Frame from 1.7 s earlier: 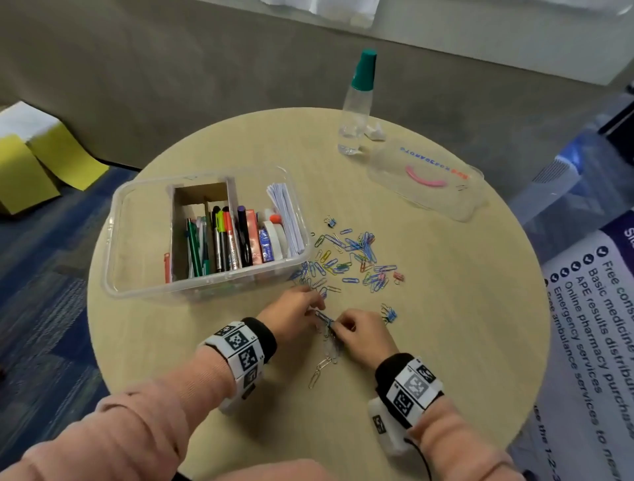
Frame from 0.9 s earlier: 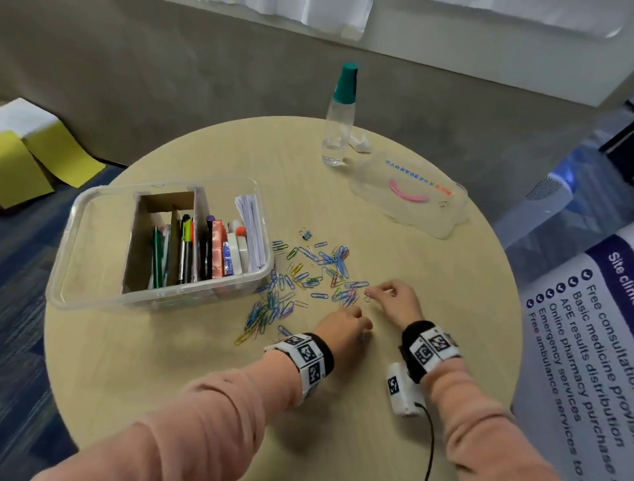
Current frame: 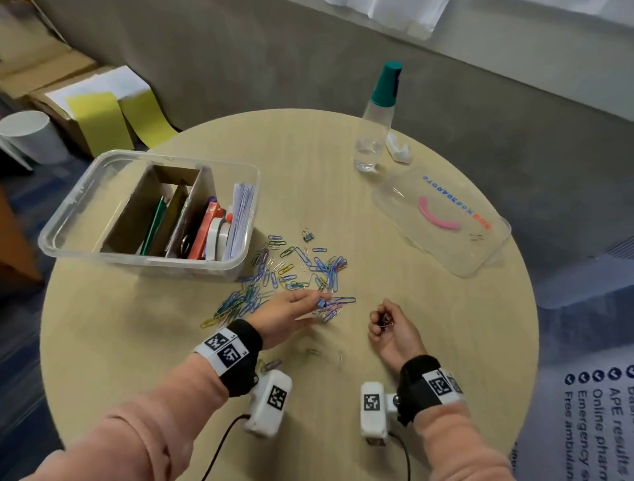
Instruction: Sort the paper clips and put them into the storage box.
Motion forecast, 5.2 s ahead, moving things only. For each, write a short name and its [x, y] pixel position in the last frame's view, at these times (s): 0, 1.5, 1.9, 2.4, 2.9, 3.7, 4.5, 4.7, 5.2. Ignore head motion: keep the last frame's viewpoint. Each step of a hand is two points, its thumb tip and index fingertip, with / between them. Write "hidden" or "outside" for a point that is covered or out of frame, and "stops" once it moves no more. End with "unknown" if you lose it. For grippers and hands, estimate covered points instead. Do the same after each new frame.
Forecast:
clear plastic storage box with stationery: [156, 216] [156, 216] [156, 216] [156, 216] [156, 216] [158, 211] [173, 201] stops
black binder clips: [384, 320] [349, 327] [215, 247] [112, 203] hidden hidden hidden hidden hidden
small blue binder clips: [322, 303] [232, 218] [92, 185] hidden hidden hidden hidden hidden hidden
left hand: [317, 293]/[329, 297] [248, 212]/[237, 216] [111, 169]/[105, 171] [102, 232]/[119, 233] [54, 182]/[75, 178] [83, 203]/[96, 178] [207, 253]/[211, 261] [226, 300]/[233, 303] [215, 305]/[226, 301]
right hand: [381, 300]/[380, 310] [342, 307]/[334, 305] [216, 244]/[201, 220] [90, 195]/[99, 193] [85, 228]/[91, 234] [172, 253]/[171, 248] [296, 276]/[297, 275] [280, 333]/[280, 330] [265, 365]/[268, 364]

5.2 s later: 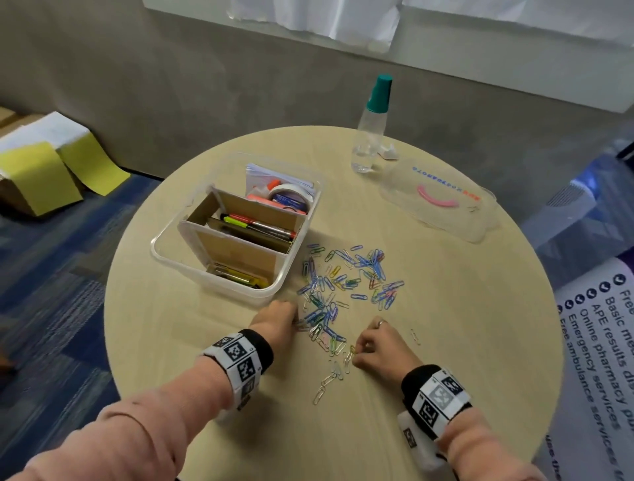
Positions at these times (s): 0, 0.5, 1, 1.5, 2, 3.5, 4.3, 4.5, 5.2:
clear plastic storage box with stationery: [240, 228] [240, 228] [240, 228] [240, 228] [240, 228] [240, 228] [240, 228] [245, 229] [231, 213]
bunch of colored paper clips: hidden [372, 326] [367, 328] [361, 330] [370, 331] hidden [366, 290] [316, 248] [233, 244]
bunch of colored paper clips: hidden [314, 316] [313, 310] [312, 304] [311, 297] [259, 242] hidden hidden hidden
left hand: [287, 319]/[291, 314] [308, 309]/[320, 316] [310, 311]/[308, 308] [314, 311]/[308, 315] [315, 288]/[317, 298] [266, 216]/[265, 235] [198, 243]/[214, 234] [186, 220]/[202, 216] [173, 242]/[169, 222]
right hand: [351, 360]/[357, 357] [372, 322]/[367, 312] [329, 338]/[340, 334] [357, 318]/[357, 324] [363, 308]/[358, 317] [341, 341]/[339, 346] [355, 271]/[361, 284] [299, 230]/[307, 244] [220, 236]/[219, 241]

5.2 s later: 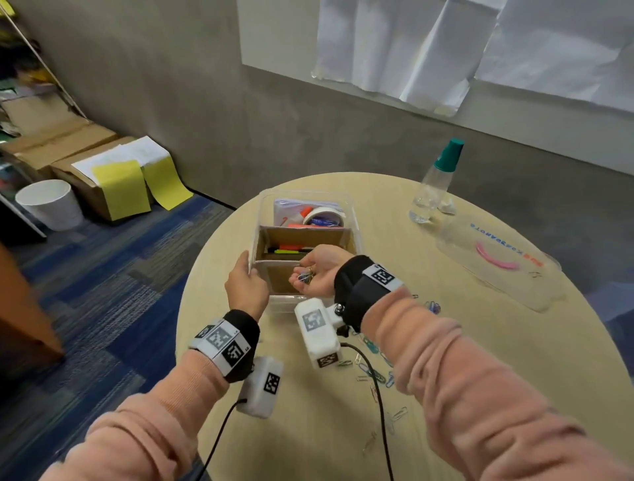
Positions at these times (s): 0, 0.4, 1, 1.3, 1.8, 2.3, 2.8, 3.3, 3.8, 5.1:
bunch of colored paper clips: hidden hidden hidden hidden [422, 382] [423, 377] [425, 372] [426, 367] hidden hidden
bunch of colored paper clips: hidden hidden hidden hidden [373, 366] [353, 346] [347, 361] [360, 349] hidden hidden
left hand: [253, 266]/[250, 248] [247, 266]/[238, 246] [365, 292]/[380, 283] [376, 368]/[379, 362] [372, 365]/[370, 363] [356, 334]/[358, 341] [352, 367]/[342, 356] [356, 348]/[358, 357] [378, 352]/[373, 353] [377, 366]/[372, 369]
right hand: [298, 268]/[292, 272] [311, 269]/[305, 274] [399, 374]/[394, 369] [388, 382]/[391, 381] [421, 377]/[416, 369] [388, 412]/[396, 409] [397, 391]/[402, 399] [427, 356]/[426, 361] [373, 390]/[378, 390] [376, 387]/[380, 388]

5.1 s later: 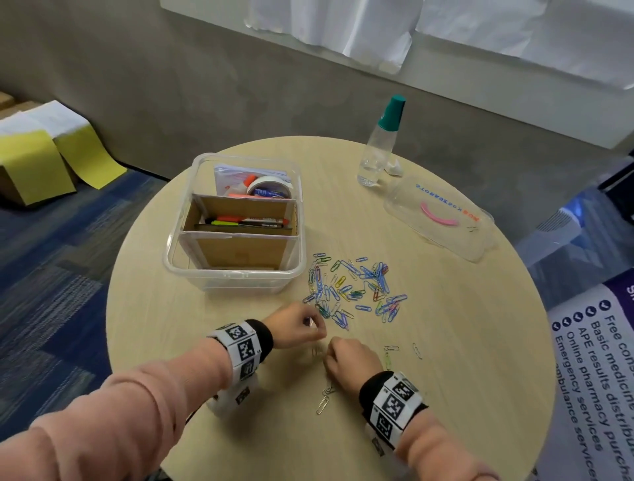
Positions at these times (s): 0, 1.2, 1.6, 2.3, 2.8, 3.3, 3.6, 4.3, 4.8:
bunch of colored paper clips: hidden [365, 332] [319, 265] hidden hidden hidden hidden hidden hidden
bunch of colored paper clips: hidden hidden hidden hidden [391, 350] [389, 346] [394, 346] [409, 346] [428, 345]
left hand: [327, 330]/[323, 333] [281, 226]/[280, 250] [236, 244]/[236, 245] [209, 219]/[221, 228] [330, 373]/[348, 365] [335, 380]/[344, 378] [338, 359]/[337, 355] [316, 309]/[318, 315] [325, 354]/[325, 351]
right hand: [328, 350]/[333, 350] [356, 323]/[360, 326] [311, 253]/[308, 254] [248, 234]/[236, 237] [396, 355]/[394, 352] [383, 355]/[388, 345] [387, 350]/[384, 349] [405, 338]/[400, 333] [378, 357]/[385, 362]

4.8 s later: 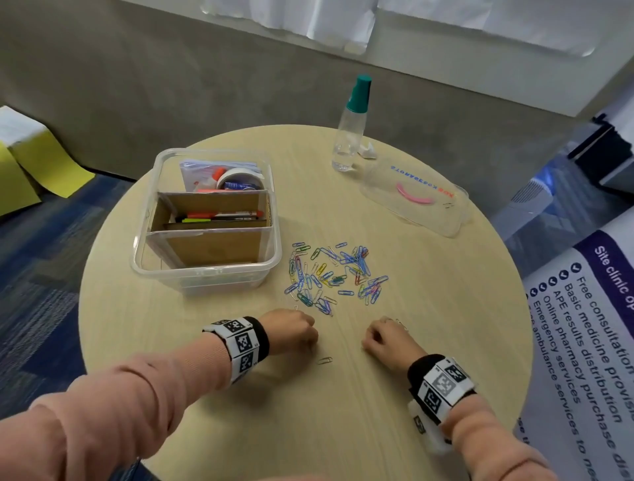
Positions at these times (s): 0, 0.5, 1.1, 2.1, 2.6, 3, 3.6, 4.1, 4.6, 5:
bunch of colored paper clips: [410, 322] [428, 319] hidden hidden [388, 325] [385, 326] [387, 330] [388, 328] [386, 329] [354, 291]
bunch of colored paper clips: [295, 306] [301, 301] hidden hidden hidden [327, 302] [296, 272] [259, 236] hidden hidden
left hand: [311, 342]/[311, 338] [304, 294]/[307, 301] [295, 304]/[291, 305] [322, 267]/[318, 291] [324, 279]/[330, 284] [329, 304]/[330, 295] [337, 270]/[341, 284] [269, 218]/[270, 226] [195, 253]/[193, 258] [216, 222]/[216, 228]
right hand: [364, 339]/[370, 342] [425, 314]/[424, 308] [387, 325]/[389, 332] [322, 350]/[325, 354] [382, 323]/[381, 321] [381, 325]/[378, 320] [382, 326]/[377, 322] [381, 325]/[378, 322] [379, 325]/[374, 323] [376, 312]/[367, 309]

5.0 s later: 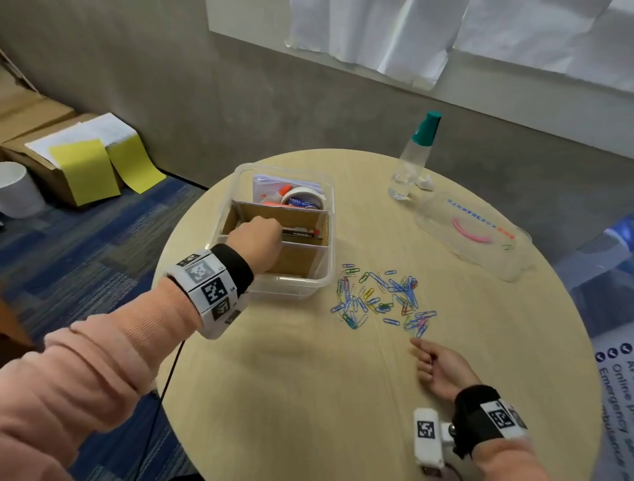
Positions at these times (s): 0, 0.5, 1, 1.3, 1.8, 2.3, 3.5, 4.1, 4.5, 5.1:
bunch of colored paper clips: [404, 321] [364, 256] hidden hidden hidden hidden hidden hidden hidden hidden
bunch of colored paper clips: hidden hidden hidden hidden [358, 318] [360, 317] hidden [368, 288] [339, 274] [267, 237]
bunch of colored paper clips: [420, 321] hidden hidden hidden [417, 323] [413, 325] hidden [438, 328] [457, 330] hidden
left hand: [281, 235]/[279, 240] [246, 226]/[252, 219] [226, 240]/[235, 212] [278, 238]/[294, 219] [351, 311]/[363, 307] [357, 317]/[353, 314] [363, 316]/[363, 312] [367, 287]/[367, 290] [352, 259]/[346, 269] [280, 224]/[288, 233]
right hand: [421, 347]/[412, 343] [354, 247]/[358, 254] [254, 239]/[255, 250] [380, 240]/[367, 235] [423, 331]/[413, 309] [419, 328]/[420, 326] [404, 331]/[403, 326] [426, 319]/[437, 327] [447, 304]/[448, 317] [425, 337]/[428, 346]

